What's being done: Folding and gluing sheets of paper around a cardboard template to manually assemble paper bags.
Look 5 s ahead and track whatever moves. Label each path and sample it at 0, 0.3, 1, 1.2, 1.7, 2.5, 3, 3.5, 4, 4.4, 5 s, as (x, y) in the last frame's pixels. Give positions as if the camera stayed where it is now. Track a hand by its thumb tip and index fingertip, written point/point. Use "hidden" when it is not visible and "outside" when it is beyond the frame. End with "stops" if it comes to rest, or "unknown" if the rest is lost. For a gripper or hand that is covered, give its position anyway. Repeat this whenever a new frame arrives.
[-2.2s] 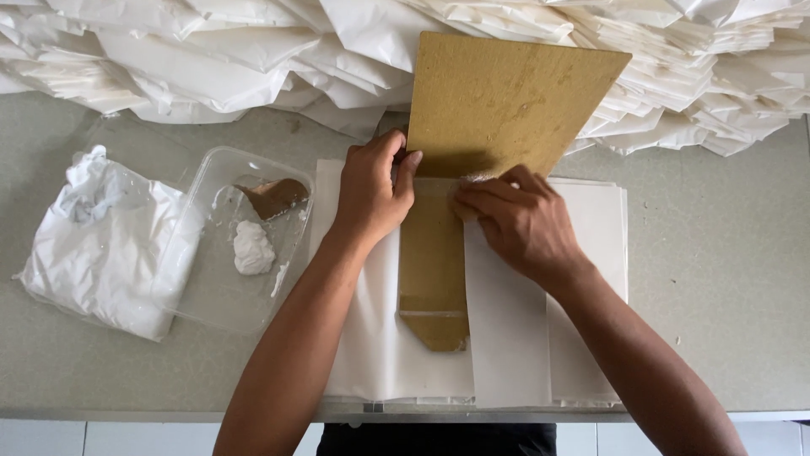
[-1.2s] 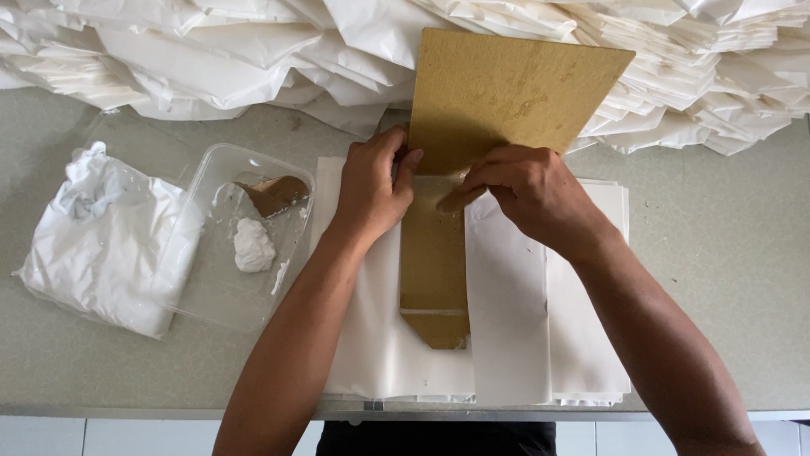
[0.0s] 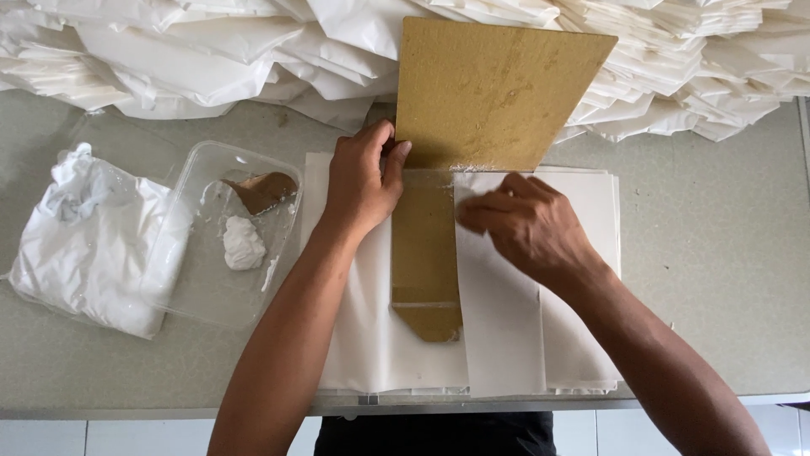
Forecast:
hinged brown cardboard template: (475, 123) (475, 123) (477, 122) (478, 122) (478, 122) (483, 121) (491, 115) (480, 119) (477, 123) (478, 127) (477, 130)
small brown glue spreader: (468, 215) (460, 189) (456, 269) (458, 236) (456, 237) (244, 254) (211, 222) (492, 214) (490, 276) (476, 282) (466, 288)
right hand: (481, 209)/(469, 220) (485, 187)/(462, 191) (476, 265)/(458, 279) (471, 250)/(454, 236) (484, 239)/(468, 243) (289, 227)/(275, 237) (244, 224)/(234, 204) (483, 239)/(501, 227) (520, 255)/(480, 272) (506, 271)/(472, 281) (494, 285)/(465, 291)

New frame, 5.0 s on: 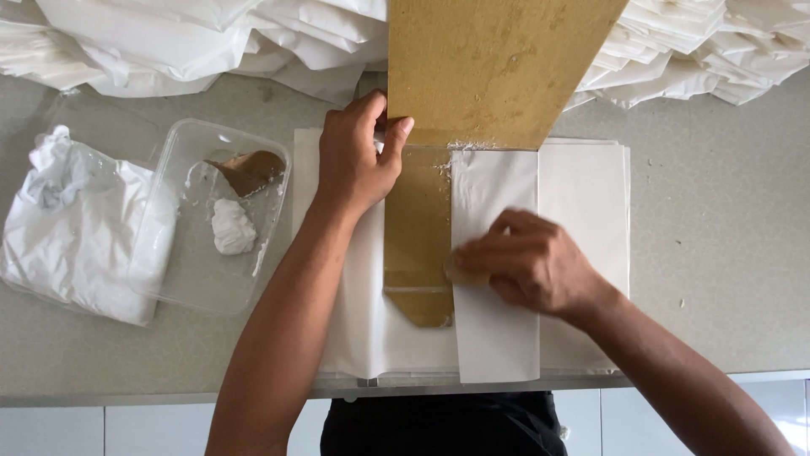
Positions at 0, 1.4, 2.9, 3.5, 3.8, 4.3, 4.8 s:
small brown glue spreader: (463, 269) (470, 228) (438, 160) (446, 184) (463, 236) (461, 247) (257, 238)
left hand: (408, 122)/(392, 131) (406, 118)/(376, 136) (393, 113)/(388, 127) (392, 113)/(387, 131) (387, 115)/(376, 135) (390, 115)/(377, 134) (389, 113)/(371, 136)
right hand: (493, 264)/(462, 272) (500, 219)/(464, 219) (463, 146)/(449, 145) (452, 191)/(451, 169) (488, 247)/(479, 247) (485, 259)/(477, 259) (304, 221)/(274, 235)

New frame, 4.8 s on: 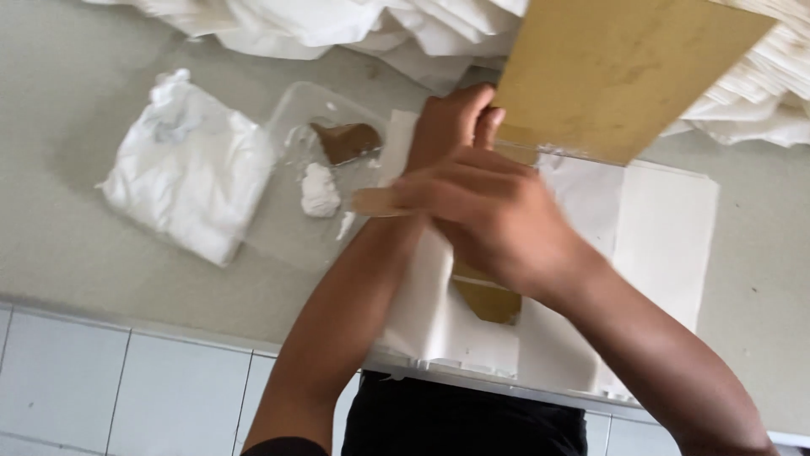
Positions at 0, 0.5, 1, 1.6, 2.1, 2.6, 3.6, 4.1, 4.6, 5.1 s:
hinged brown cardboard template: (589, 101) (596, 95) (591, 109) (569, 120) (571, 118) (566, 124) (563, 127) (565, 126) (582, 102) (583, 94)
small brown glue spreader: (377, 201) (321, 171) (540, 236) (524, 324) (517, 300) (528, 290) (513, 383) (501, 359) (522, 268) (530, 161)
left hand: (495, 109)/(472, 127) (493, 113)/(482, 126) (520, 122)/(484, 132) (513, 120)/(483, 126) (513, 119)/(480, 127) (511, 121)/(480, 126) (509, 120)/(478, 125) (512, 121)/(486, 126) stops
right hand: (419, 194)/(396, 200) (347, 162)/(314, 169) (544, 246)/(554, 237) (554, 321)/(528, 320) (560, 287)/(522, 295) (589, 285)/(534, 290) (542, 360)/(519, 379) (524, 353)/(503, 353) (548, 252)/(526, 263) (569, 165)/(563, 169)

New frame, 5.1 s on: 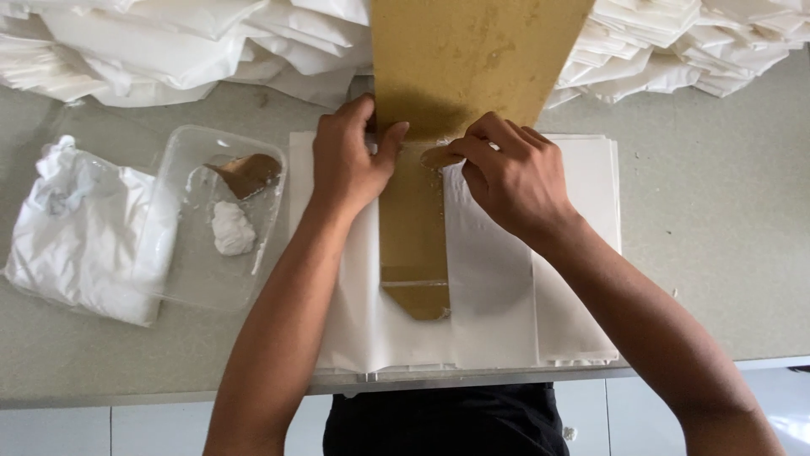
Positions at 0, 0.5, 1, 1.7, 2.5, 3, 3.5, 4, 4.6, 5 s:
white paper sheet: (468, 253) (468, 253) (468, 253) (468, 253) (473, 240) (475, 235) (474, 237) (482, 245) (496, 245) (495, 248)
small brown glue spreader: (440, 157) (297, 182) (259, 193) stops
left hand: (407, 125)/(382, 135) (367, 114)/(385, 116) (365, 111)/(292, 144) (396, 120)/(376, 129) (392, 124)/(381, 121) (392, 124)/(381, 122) (386, 122)/(377, 109) (374, 167)/(349, 134) (356, 172)/(332, 124) (428, 156)/(423, 130)
right hand: (466, 156)/(461, 160) (324, 167)/(310, 171) (320, 163)/(293, 181) (525, 118)/(559, 88) (485, 150)/(490, 143) (498, 138)/(498, 141) (511, 132)/(522, 128) (512, 136)/(512, 127) (510, 143)/(513, 129) (504, 144)/(513, 127)

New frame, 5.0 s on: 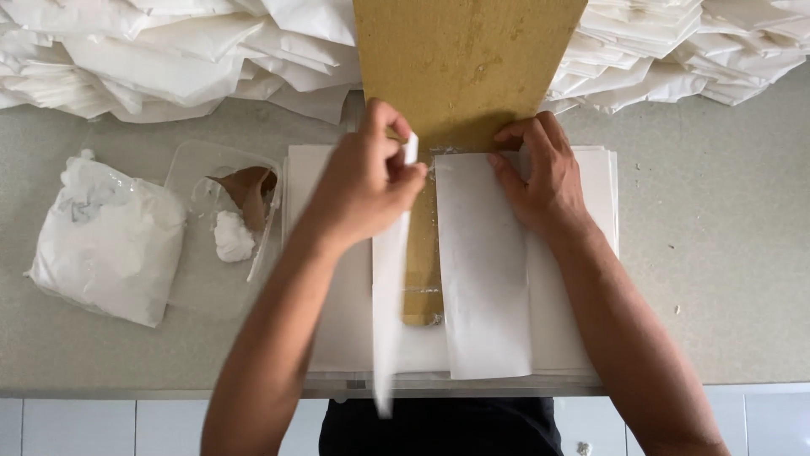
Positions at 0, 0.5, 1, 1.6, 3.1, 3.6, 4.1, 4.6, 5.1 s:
left hand: (414, 169)/(407, 145) (429, 176)/(420, 150) (428, 169)/(412, 153) (439, 174)/(427, 162) (449, 312)/(441, 227) (469, 229)/(451, 172) (458, 260)/(446, 211) (442, 264)/(448, 229) (450, 407)/(447, 382)
right hand: (495, 157)/(503, 139) (490, 157)/(506, 145) (498, 278)/(488, 192) (485, 282)/(472, 196) (486, 283)/(471, 202) stops

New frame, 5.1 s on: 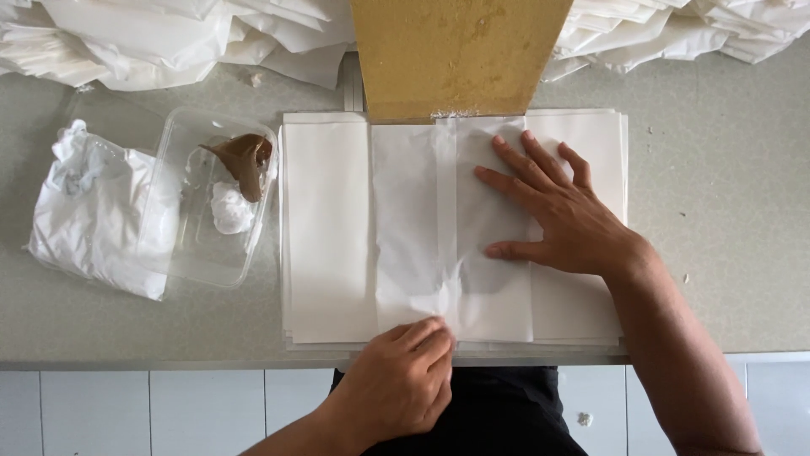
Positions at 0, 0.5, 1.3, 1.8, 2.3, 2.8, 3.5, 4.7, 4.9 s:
hinged brown cardboard template: (453, 66) (453, 66) (453, 66) (463, 65) (454, 167) (465, 170) (473, 219) (444, 266) (447, 266)
white paper sheet: (452, 232) (453, 231) (450, 233) (450, 233) (453, 300) (452, 316) (588, 289) (426, 118) (428, 113)
left hand: (451, 373)/(449, 349) (453, 275)/(452, 246) (421, 155)/(396, 137) (318, 110)/(365, 94) (425, 166)/(414, 153) (398, 142)/(389, 128) (394, 171)/(416, 189) (373, 144)/(351, 181) (411, 165)/(412, 165)
right hand: (489, 253)/(478, 169) (488, 252)/(476, 166) (500, 211)/(505, 159) (608, 129)/(595, 48) (511, 149)/(536, 102) (542, 138)/(562, 84) (502, 124)/(489, 88) (437, 182)/(446, 178) (443, 163)/(445, 153)

